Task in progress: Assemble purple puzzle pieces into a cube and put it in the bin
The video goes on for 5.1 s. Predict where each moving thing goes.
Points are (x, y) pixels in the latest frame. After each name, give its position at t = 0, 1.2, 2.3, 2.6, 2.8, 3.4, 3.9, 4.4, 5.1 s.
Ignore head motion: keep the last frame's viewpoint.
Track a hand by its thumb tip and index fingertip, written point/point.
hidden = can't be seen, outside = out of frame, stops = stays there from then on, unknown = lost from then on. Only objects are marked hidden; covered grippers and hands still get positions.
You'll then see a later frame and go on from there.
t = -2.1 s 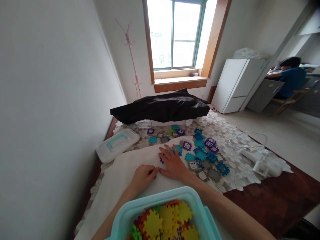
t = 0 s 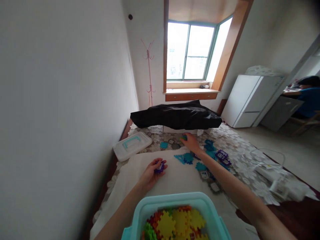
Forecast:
purple puzzle piece: (222, 155) (222, 155) (222, 154) (221, 153) (222, 147) (162, 165) hidden hidden hidden
purple puzzle piece: (226, 162) (226, 162) (226, 162) (226, 162) (226, 162) (226, 162) (226, 162) (225, 156) (178, 159)
right hand: (181, 140)/(182, 136) (197, 158)/(196, 151) (220, 157)/(224, 150) (219, 155)/(219, 148) (216, 148)/(216, 145) (163, 159)/(161, 157) (221, 153)/(224, 146) (220, 157)/(222, 153) (174, 166)/(173, 156)

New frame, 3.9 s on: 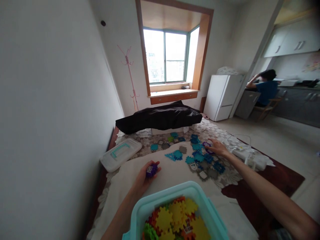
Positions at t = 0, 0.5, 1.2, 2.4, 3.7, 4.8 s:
stack of purple puzzle pieces: (151, 171) (152, 170) (155, 171) (159, 166) (152, 170) (155, 167)
purple puzzle piece: (209, 149) (209, 147) (167, 157) (158, 157) (160, 162) hidden
right hand: (206, 145)/(208, 139) (205, 149)/(207, 145) (165, 164)/(164, 156) (159, 156)/(158, 155) (157, 168)/(157, 162) (156, 174)/(153, 164)

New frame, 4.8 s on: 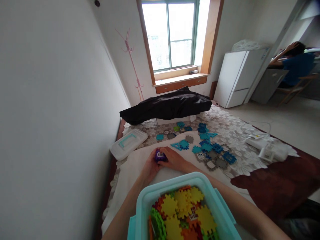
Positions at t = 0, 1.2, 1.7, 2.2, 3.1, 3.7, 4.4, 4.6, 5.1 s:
stack of purple puzzle pieces: (161, 156) (170, 161) (165, 206) stops
light blue triangular puzzle piece: (176, 145) (176, 145) (176, 145) (176, 145) (176, 145) (173, 145) (168, 150) stops
right hand: (160, 164)/(157, 154) (178, 168)/(166, 153) (190, 185)/(155, 168) (162, 162)/(162, 163) unknown

